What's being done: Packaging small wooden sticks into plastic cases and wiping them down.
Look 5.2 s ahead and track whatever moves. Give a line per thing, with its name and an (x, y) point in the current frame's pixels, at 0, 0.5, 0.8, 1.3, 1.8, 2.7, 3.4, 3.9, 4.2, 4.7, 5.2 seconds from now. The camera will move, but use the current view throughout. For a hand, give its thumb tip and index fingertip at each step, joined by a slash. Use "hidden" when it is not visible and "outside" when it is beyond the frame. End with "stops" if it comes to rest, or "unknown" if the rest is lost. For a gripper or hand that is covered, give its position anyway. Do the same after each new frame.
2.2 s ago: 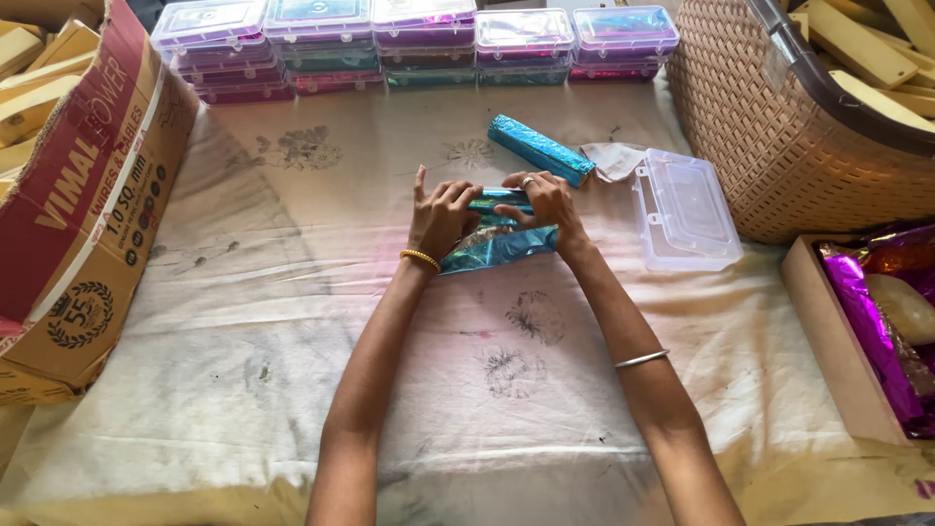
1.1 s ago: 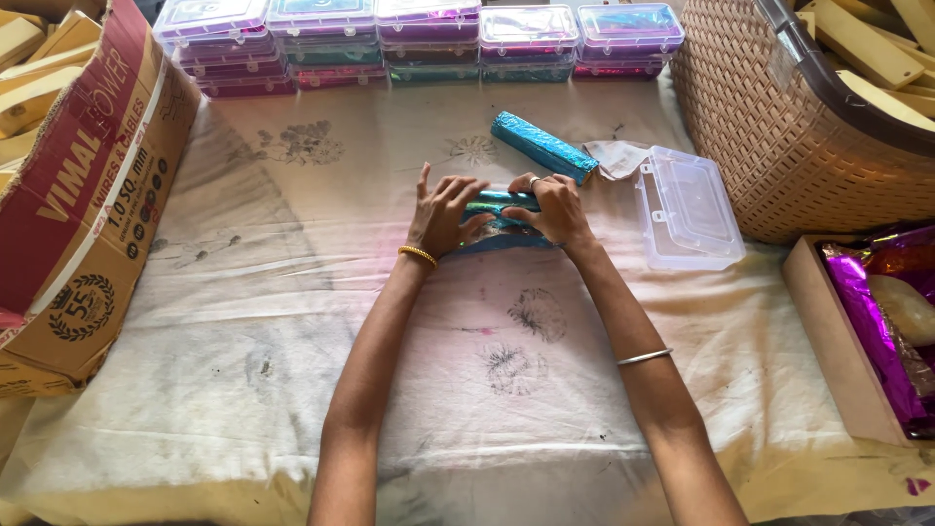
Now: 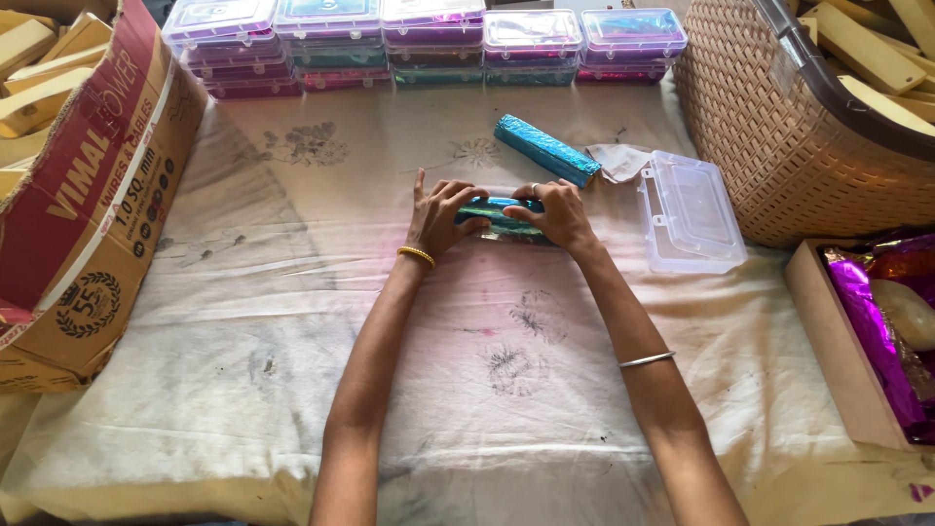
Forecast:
blue foil-wrapped stick: (497, 213) (498, 215) (503, 211) (530, 164) (532, 163) (532, 163) (537, 169) (528, 166) (538, 164) (592, 105) (500, 199)
clear plastic hinged case: (692, 212) (692, 212) (692, 212) (692, 212) (692, 212) (493, 222) (469, 206) (468, 201) (471, 214) (485, 205) (490, 204)
left hand: (490, 223)/(486, 195) (488, 222)/(483, 201) (485, 224)/(482, 193) (489, 224)/(470, 167) (485, 217)/(469, 192) (472, 181)/(476, 165) (434, 170)/(411, 164) (459, 217)/(428, 185) (444, 263)/(448, 182) (463, 246)/(459, 157) (473, 239)/(433, 138)
right hand: (504, 214)/(517, 196) (502, 228)/(509, 202) (521, 227)/(517, 198) (542, 188)/(551, 170) (637, 185)/(701, 119) (539, 143)/(536, 121) (557, 181)/(569, 170) (544, 197)/(560, 174) (558, 185)/(576, 162) (628, 137)/(664, 103) (528, 210)/(547, 167)

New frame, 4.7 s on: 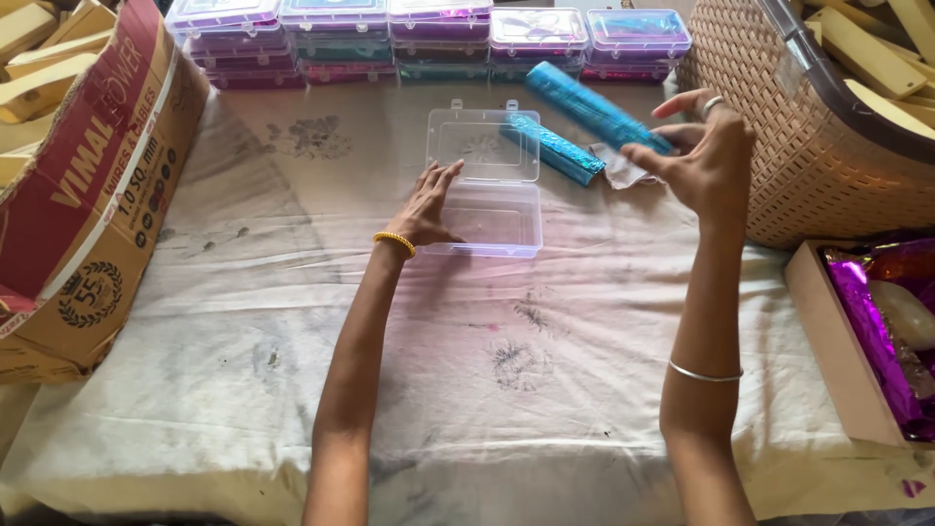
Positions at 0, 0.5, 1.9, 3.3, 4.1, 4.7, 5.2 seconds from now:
blue foil-wrapped stick: (596, 111) (500, 203) (483, 204) (488, 196) stops
blue foil-wrapped stick: (555, 148) (555, 148) (555, 148) (555, 148) (543, 139) (627, 89) (506, 196)
left hand: (462, 250)/(459, 159) (472, 243)/(433, 140) (475, 239)/(447, 196) (464, 205)/(456, 183) (468, 203)/(458, 182) (468, 202)/(458, 178) (436, 167)/(438, 164)
right hand: (632, 145)/(669, 110) (529, 215)/(549, 172) (515, 224)/(516, 187) (583, 138)/(588, 136) (550, 168)/(572, 143) (623, 112)/(660, 97) (525, 207)/(539, 173)

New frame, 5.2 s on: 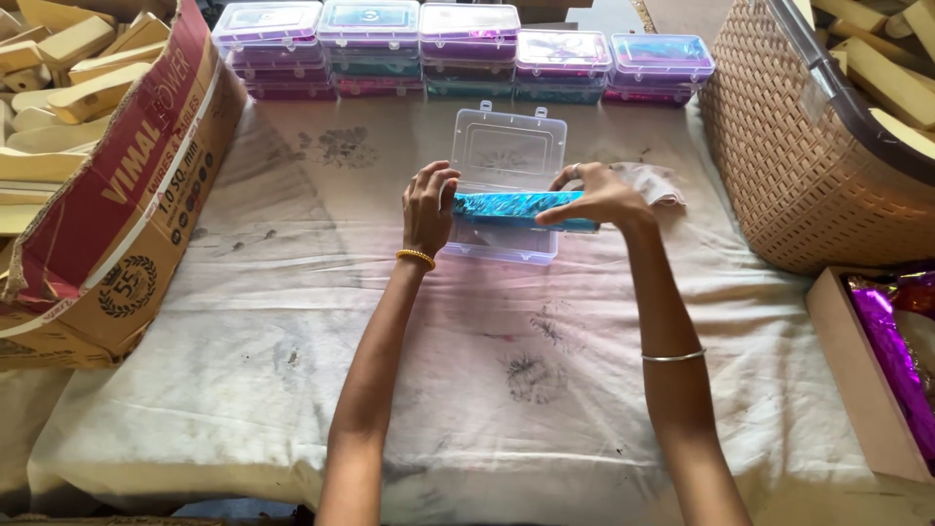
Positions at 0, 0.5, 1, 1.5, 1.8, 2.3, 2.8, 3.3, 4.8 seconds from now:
blue foil-wrapped stick: (523, 210) (503, 228) (501, 231) (497, 235) (497, 235) (497, 235) (496, 236) (495, 238) hidden
clear plastic hinged case: (504, 216) (502, 212) (504, 213) (504, 212) (499, 212) (494, 220) (497, 222) (496, 221) (667, 63)
left hand: (454, 179)/(456, 175) (459, 178)/(455, 175) (463, 180)/(454, 175) (456, 181)/(429, 161) (436, 176)/(428, 162) (447, 188)/(449, 177) (469, 219)/(440, 176) (460, 202)/(452, 171) (542, 273)/(536, 241)
right hand: (542, 221)/(557, 187) (508, 245)/(515, 213) (511, 245)/(515, 215) (530, 196)/(539, 178) (590, 136)/(579, 148) (543, 199)/(562, 212) (549, 220)/(563, 215) (532, 233)/(534, 192) (661, 95)/(690, 60)

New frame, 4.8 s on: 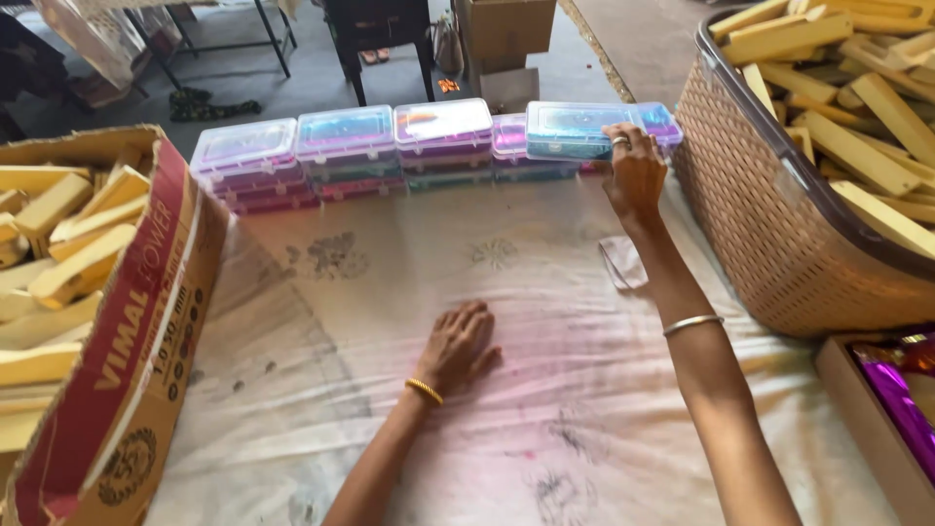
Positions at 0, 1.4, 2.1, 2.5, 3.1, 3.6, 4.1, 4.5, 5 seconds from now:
clear plastic hinged case: (587, 130) (368, 214) stops
small white wiping cloth: (622, 263) (622, 263) (622, 263) (622, 263) (622, 263) (534, 233) (521, 242) (421, 297) (435, 282)
slotted wooden stick: hidden hidden outside (582, 152) (465, 252) (428, 280) (427, 282) (451, 283) (412, 298)
slotted wooden stick: hidden hidden hidden hidden (458, 235) (428, 288) stops
left hand: (498, 348)/(487, 315) (498, 327)/(486, 294) (471, 325)/(462, 295) (467, 315)/(458, 287) (449, 268)/(450, 233) (450, 333)/(432, 298) (414, 310)/(397, 277) (417, 313)/(402, 293) (402, 315)/(391, 291)
right hand: (587, 160)/(609, 126) (913, 73)/outside outside (583, 172)/(614, 140) (466, 303)/(475, 247) (515, 245)/(525, 228) (513, 253)/(525, 239) (428, 302)/(428, 297) (416, 315)/(426, 295)

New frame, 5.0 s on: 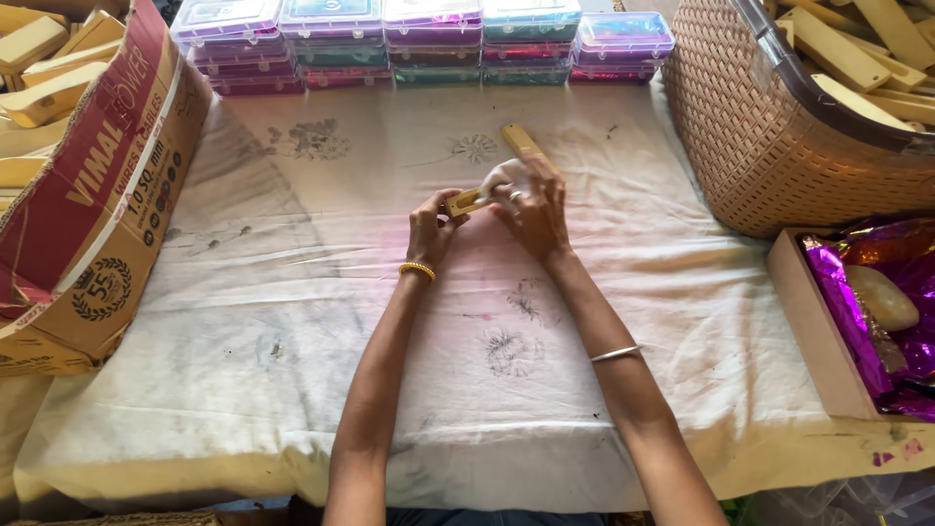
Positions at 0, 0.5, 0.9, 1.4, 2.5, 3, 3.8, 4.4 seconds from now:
small white wiping cloth: (507, 180) (501, 178) (483, 177) (497, 194) (502, 190) (467, 192) (480, 191) (466, 196)
slotted wooden stick: (479, 199) (473, 201) (472, 197) (484, 192) (488, 193) (491, 195) (482, 193) (499, 191)
left hand: (468, 215)/(460, 190) (464, 218)/(457, 192) (467, 210)/(457, 184) (463, 208)/(457, 185) (455, 197)/(460, 205) (463, 203)/(462, 201) (461, 201)/(457, 205) (473, 209)/(466, 200)
right hand: (484, 213)/(492, 197) (479, 203)/(488, 195) (500, 188)/(496, 180) (508, 184)/(514, 171) (500, 196)/(499, 176) (473, 203)/(469, 183) (488, 193)/(483, 181) (481, 201)/(471, 187)

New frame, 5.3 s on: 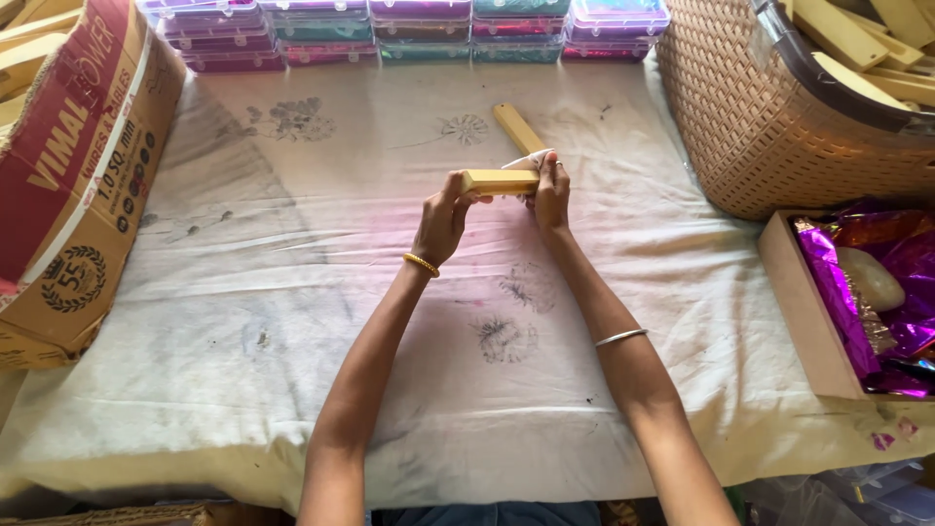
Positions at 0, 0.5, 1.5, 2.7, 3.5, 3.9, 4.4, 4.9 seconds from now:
small white wiping cloth: (529, 164) (503, 191) (492, 205) (511, 191) (494, 202) (507, 184) (544, 147) (489, 164)
slotted wooden stick: (500, 181) (470, 171) (474, 174) (493, 178) (481, 172) (485, 178) (455, 167) (466, 205)
left hand: (470, 188)/(472, 171) (451, 171)/(451, 166) (457, 182)/(472, 185) (479, 192)/(485, 199) (472, 188)/(478, 199) (467, 187)/(478, 197) (444, 174)/(462, 175) (440, 179)/(468, 177)
right hand: (552, 152)/(531, 168) (523, 158)/(516, 170) (481, 185)/(486, 182) (508, 176)/(510, 173) (503, 177)/(499, 177) (499, 177)/(502, 175) (578, 149)/(562, 141) (475, 192)/(492, 150)

